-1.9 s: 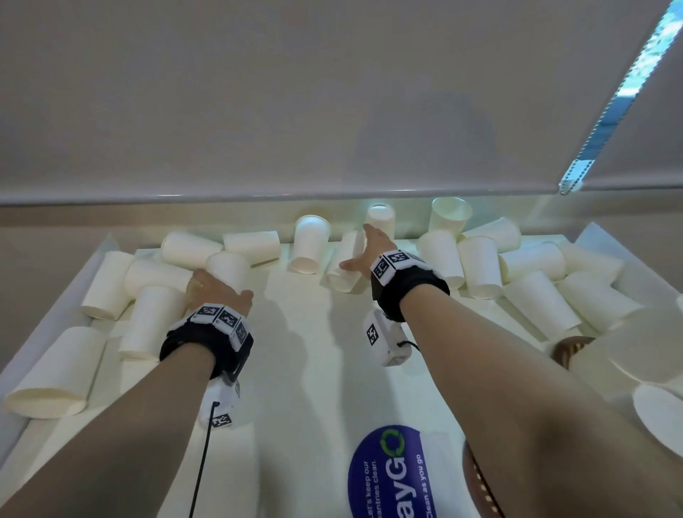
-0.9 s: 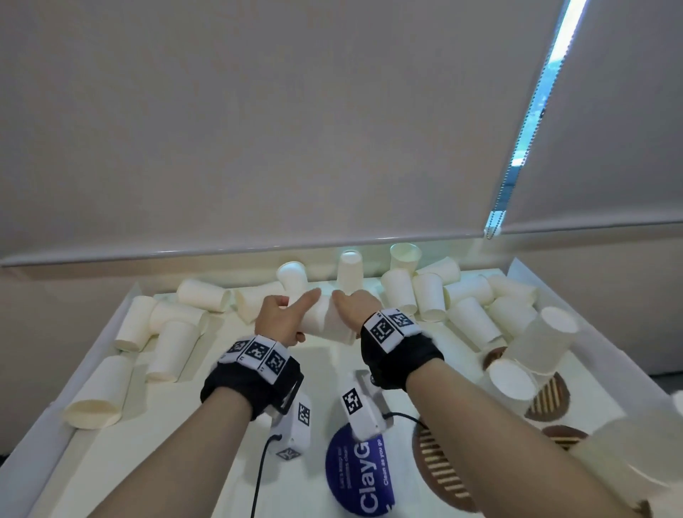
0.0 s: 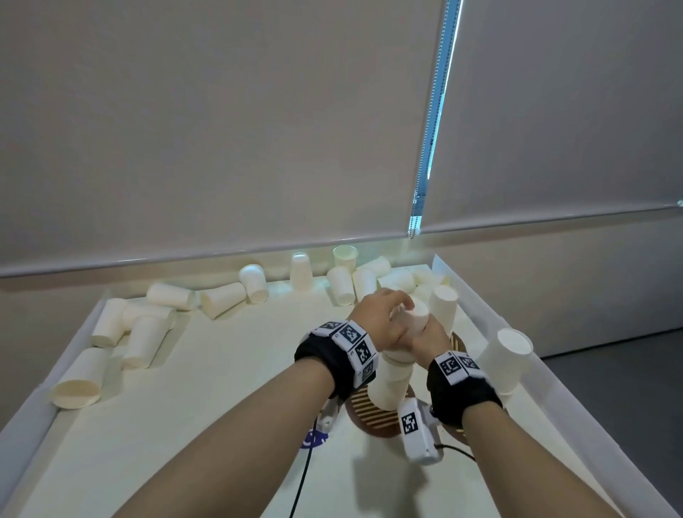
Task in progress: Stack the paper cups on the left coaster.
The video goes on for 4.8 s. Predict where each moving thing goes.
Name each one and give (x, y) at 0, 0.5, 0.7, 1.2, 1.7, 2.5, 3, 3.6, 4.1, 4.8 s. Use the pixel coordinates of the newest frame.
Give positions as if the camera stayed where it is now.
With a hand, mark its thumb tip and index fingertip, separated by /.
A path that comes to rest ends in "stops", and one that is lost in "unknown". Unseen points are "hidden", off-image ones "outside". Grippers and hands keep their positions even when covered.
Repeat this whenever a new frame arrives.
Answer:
white paper cup: (222, 299) (222, 299) (222, 299) (222, 299) (220, 283) (202, 271) (250, 285) (396, 311) hidden hidden
white paper cup: (254, 283) (254, 283) (254, 283) (254, 283) (251, 276) (251, 277) (269, 269) (397, 299) hidden hidden
white paper cup: (81, 378) (81, 378) (81, 378) (81, 378) (81, 378) (81, 378) (81, 378) (81, 378) (81, 378) (87, 356)
left hand: (403, 320)/(408, 309) (281, 285)/(291, 283) (227, 290)/(236, 287) (232, 303)/(226, 298) (198, 288)/(209, 276) (200, 290)/(195, 271) (245, 262)/(248, 267) (357, 321)/(368, 318) (200, 332)/(204, 337) (110, 355)/(99, 355)
right hand: (391, 335)/(407, 317) (317, 291)/(318, 276) (290, 295)/(290, 287) (269, 297)/(268, 292) (255, 286)/(256, 276) (255, 293)/(267, 275) (263, 282)/(270, 255) (382, 314)/(390, 271) (314, 319)/(319, 282) (176, 356)/(175, 347)

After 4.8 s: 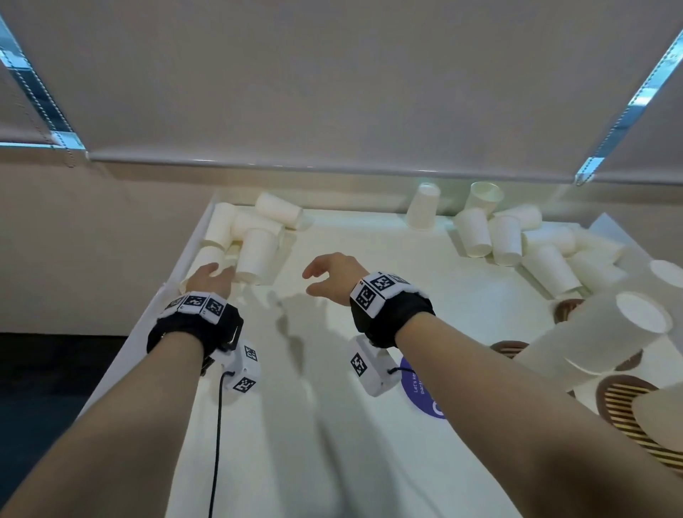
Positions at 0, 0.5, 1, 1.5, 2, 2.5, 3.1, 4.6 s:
white paper cup: (206, 264) (300, 260) (356, 280) (359, 290) (401, 267) (627, 257) hidden hidden
white paper cup: (256, 255) (277, 253) (297, 251) (306, 255) (394, 273) (622, 268) hidden hidden
white paper cup: (256, 224) (256, 224) (256, 224) (256, 224) (256, 224) (256, 224) (256, 224) (340, 236)
left hand: (231, 268)/(217, 265) (306, 233)/(302, 233) (303, 273)/(275, 237) (314, 273)/(301, 242) (405, 229)/(393, 277) (553, 238)/(560, 261) (380, 259)/(378, 264) (362, 237)/(350, 221)
right hand: (311, 287)/(305, 275) (296, 281)/(304, 225) (350, 305)/(356, 252) (354, 310)/(361, 271) (384, 296)/(399, 237) (607, 240)/(628, 208) (549, 305)/(586, 257) (334, 260)/(342, 214)

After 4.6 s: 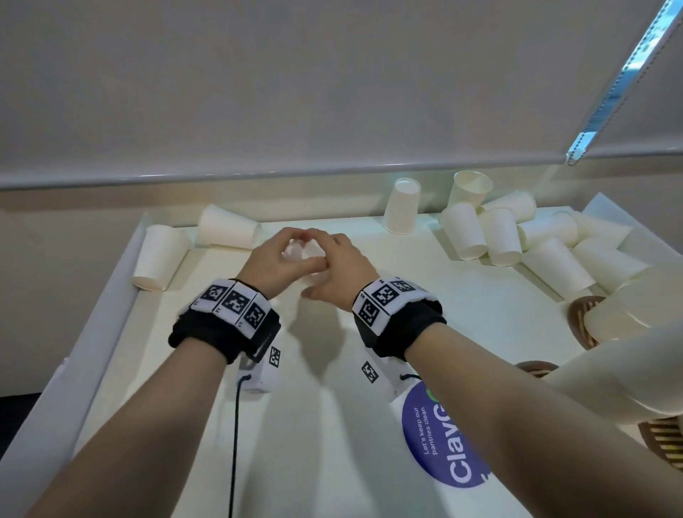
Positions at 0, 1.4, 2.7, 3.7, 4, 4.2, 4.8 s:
white paper cup: (306, 257) (395, 336) outside hidden hidden hidden hidden
white paper cup: (160, 256) (287, 295) outside hidden hidden hidden hidden
white paper cup: (227, 228) (227, 228) (227, 228) (227, 228) (168, 265) (180, 260) (406, 272)
left hand: (334, 261)/(316, 238) (243, 296)/(260, 317) (658, 274)/(592, 318) (221, 306)/(216, 278) (199, 287)/(193, 253) (182, 278)/(165, 256) (355, 261)/(379, 233)
right hand: (301, 292)/(306, 230) (396, 345)/(380, 298) outside (466, 288)/(460, 266) (437, 296)/(431, 281) (421, 291)/(415, 279) (411, 262)/(446, 209)

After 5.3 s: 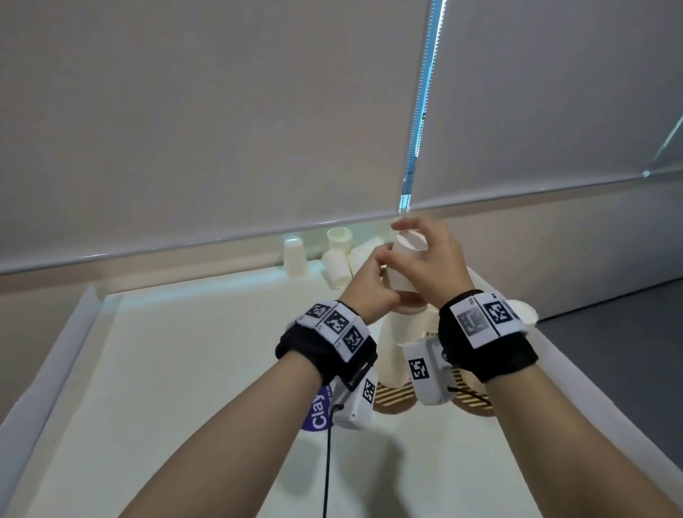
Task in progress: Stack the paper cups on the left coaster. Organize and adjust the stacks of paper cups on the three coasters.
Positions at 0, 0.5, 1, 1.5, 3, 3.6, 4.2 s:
white paper cup: (408, 262) (446, 273) hidden hidden hidden hidden hidden
white paper cup: (395, 283) (395, 283) (395, 283) (395, 283) (318, 272) (324, 294) (362, 286)
white paper cup: (358, 266) (358, 266) (358, 266) (358, 266) (358, 266) (356, 271) (386, 278)
tall stack of paper cups: (399, 344) (399, 344) (402, 328) (302, 291) (269, 279) stops
round slatted wooden coaster: (390, 390) (390, 390) (395, 382) (311, 339) (277, 328) stops
left hand: (415, 296)/(407, 252) (441, 299)/(423, 268) (421, 329)/(398, 296) (321, 280)/(290, 264) (339, 263)/(301, 257) (345, 295)/(320, 277) (394, 276)/(368, 262)
right hand: (384, 248)/(391, 225) (419, 260)/(424, 236) (426, 293)/(409, 301) (400, 319)/(408, 302) (350, 272)/(339, 261) (352, 267)/(357, 266) (399, 260)/(390, 273)

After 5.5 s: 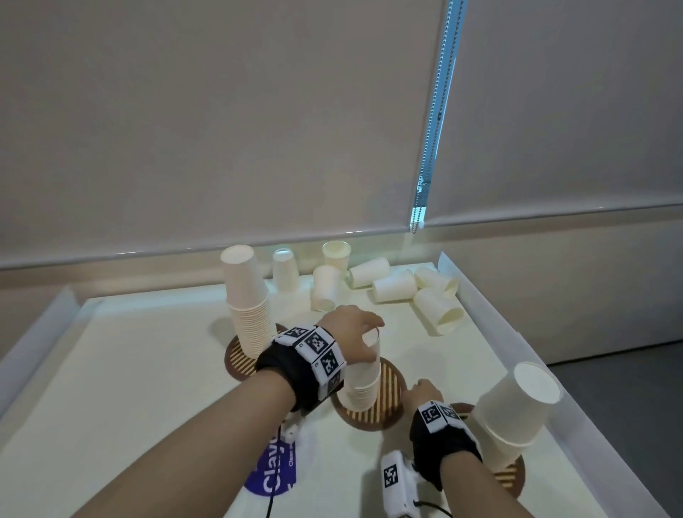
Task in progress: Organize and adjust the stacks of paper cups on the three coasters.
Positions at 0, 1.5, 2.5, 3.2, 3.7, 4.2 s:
stack of paper cups: (362, 371) (166, 372) (151, 341) (145, 328) stops
round slatted wooden coaster: (369, 393) (196, 404) (171, 377) (159, 365) stops
left hand: (376, 348)/(386, 316) (180, 401)/(149, 376) (166, 364)/(135, 350) (170, 381)/(148, 380) (334, 391)/(334, 393) (416, 434)/(418, 439)
right hand: (406, 391)/(416, 388) (206, 420)/(216, 414) (252, 370)/(255, 368) (283, 383)/(290, 374) (391, 426)/(389, 431) (502, 487)/(539, 465)

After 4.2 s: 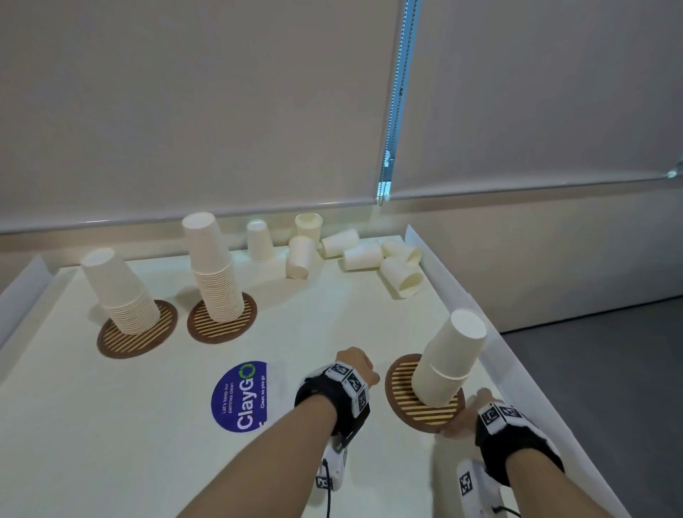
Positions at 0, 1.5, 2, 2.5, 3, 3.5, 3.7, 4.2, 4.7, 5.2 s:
white paper cup: (401, 276) (401, 276) (401, 276) (395, 272) (358, 280) (357, 294) (355, 296) (355, 262) (294, 211) (352, 263)
white paper cup: (401, 252) (401, 252) (401, 252) (401, 252) (401, 252) (393, 249) (396, 254) (356, 258) (294, 205) (347, 255)
white paper cup: (362, 256) (362, 256) (362, 256) (362, 256) (362, 256) (362, 256) (362, 256) (345, 250) (292, 199) (343, 248)
stack of paper cups: (448, 358) (308, 295) (297, 270) (295, 261) (296, 251) stops
round slatted wooden coaster: (425, 392) (305, 335) (298, 311) (297, 300) (293, 295) stops
left hand: (373, 374)/(374, 378) (302, 358)/(288, 321) (303, 331)/(286, 308) (299, 320)/(281, 312) (360, 252)/(331, 252) (359, 274)/(346, 275) (354, 278)/(341, 271) (360, 248)/(338, 231) (311, 203)/(288, 176) (351, 241)/(343, 221)
right hand: (443, 414)/(476, 398) (321, 327)/(322, 323) (335, 294)/(342, 288) (398, 281)/(397, 274) (361, 267)/(361, 261) (390, 254)/(391, 250) (409, 251)/(408, 246) (373, 249)/(364, 241) (341, 330)/(369, 308) (375, 263)/(374, 251)

